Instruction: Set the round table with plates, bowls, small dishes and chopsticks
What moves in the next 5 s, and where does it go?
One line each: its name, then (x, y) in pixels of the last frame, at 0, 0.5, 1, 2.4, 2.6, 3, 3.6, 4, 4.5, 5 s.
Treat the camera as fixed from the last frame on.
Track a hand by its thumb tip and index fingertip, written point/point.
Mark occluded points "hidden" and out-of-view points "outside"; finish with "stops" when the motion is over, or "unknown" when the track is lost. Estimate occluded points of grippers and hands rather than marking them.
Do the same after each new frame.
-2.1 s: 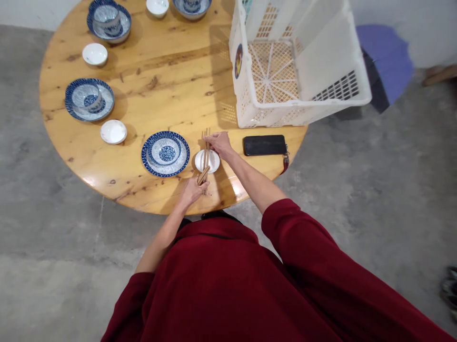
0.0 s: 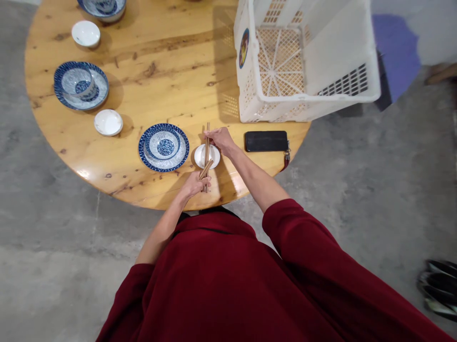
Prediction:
pair of wooden chopsticks: (207, 156) (207, 157) (207, 155) (200, 163) (200, 163) (205, 159) (204, 156) (204, 157) (192, 164) (192, 164)
bundle of wooden chopsticks: (204, 172) (205, 173) (206, 172) (169, 182) (156, 180) (146, 191) (147, 191) (148, 192) (157, 185) (160, 184)
left hand: (212, 179)/(208, 182) (213, 179)/(208, 182) (213, 179)/(208, 181) (183, 169)/(190, 175) (172, 170)/(178, 174) (160, 179)/(168, 182) (163, 180)/(169, 185) (165, 181)/(169, 185) (174, 176)/(178, 184) (182, 184)/(175, 188)
right hand: (201, 133)/(205, 139) (201, 132)/(204, 140) (202, 132)/(204, 139) (192, 157)/(191, 157) (217, 149)/(214, 152) (204, 176)/(209, 184) (201, 174)/(206, 181) (201, 173)/(205, 180) (190, 169)/(190, 167) (157, 189)/(156, 190)

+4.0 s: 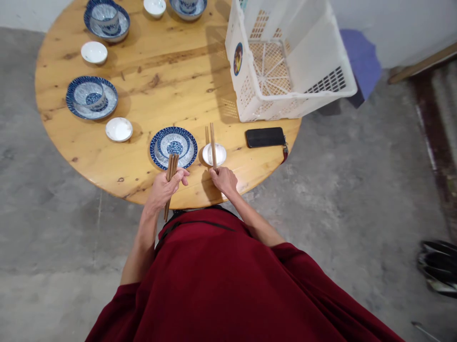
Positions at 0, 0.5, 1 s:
bundle of wooden chopsticks: (170, 184) (179, 177) (182, 176)
left hand: (186, 172)/(188, 178) (196, 166)/(196, 175) (201, 174)/(193, 181)
right hand: (211, 170)/(214, 177) (207, 161)/(205, 161) (183, 177)/(181, 179)

